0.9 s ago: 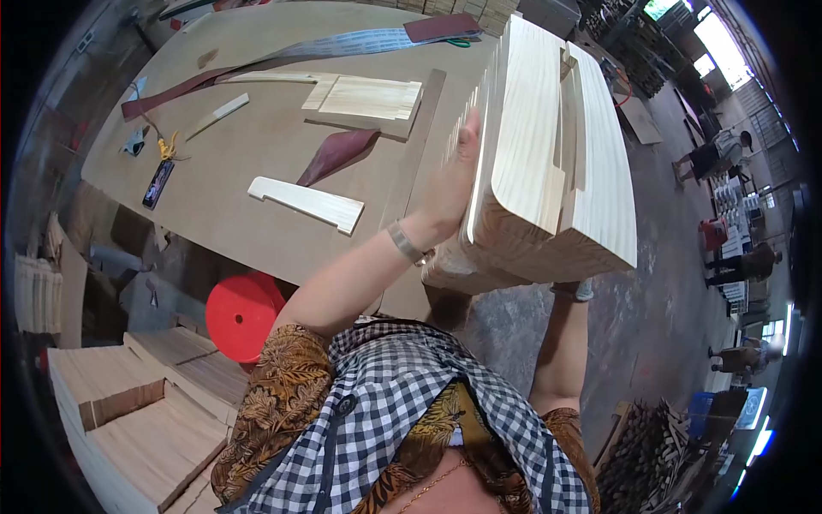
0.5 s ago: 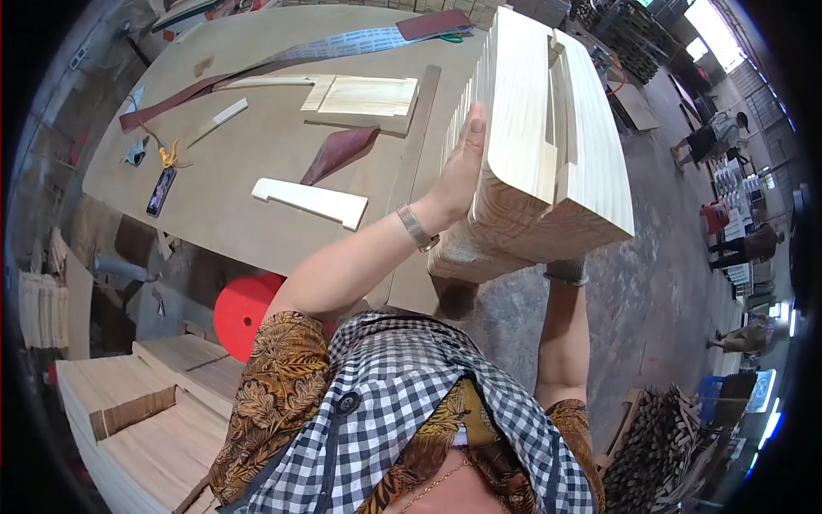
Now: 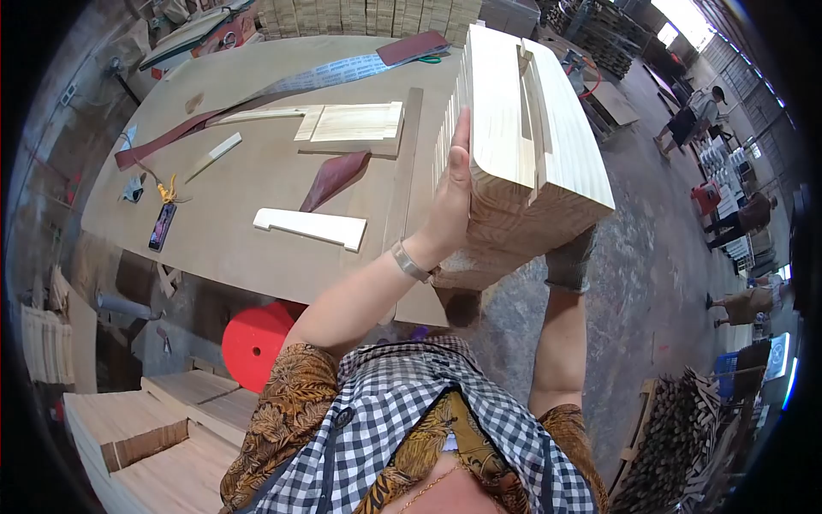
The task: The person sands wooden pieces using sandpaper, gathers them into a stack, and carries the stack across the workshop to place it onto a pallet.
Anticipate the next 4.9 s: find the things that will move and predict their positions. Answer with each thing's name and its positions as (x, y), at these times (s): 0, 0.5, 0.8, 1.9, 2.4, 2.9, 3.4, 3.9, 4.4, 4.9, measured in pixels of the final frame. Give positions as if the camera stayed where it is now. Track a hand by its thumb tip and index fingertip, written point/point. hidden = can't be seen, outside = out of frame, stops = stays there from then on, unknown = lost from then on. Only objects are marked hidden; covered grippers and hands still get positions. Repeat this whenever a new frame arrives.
stack of pale notched wooden pieces: (520, 154) (524, 155) (544, 151) (492, 140) (504, 124) (517, 111) (483, 138) (472, 142) (467, 144) (454, 162)
left hand: (455, 144)/(467, 109) (447, 154)/(457, 116) (489, 214)/(457, 146) (522, 306)/(450, 262) (514, 271)/(478, 179) (523, 263)/(448, 222) (497, 297)/(446, 284) (490, 327)/(446, 316) (499, 343)/(461, 334) (468, 323)/(445, 314)

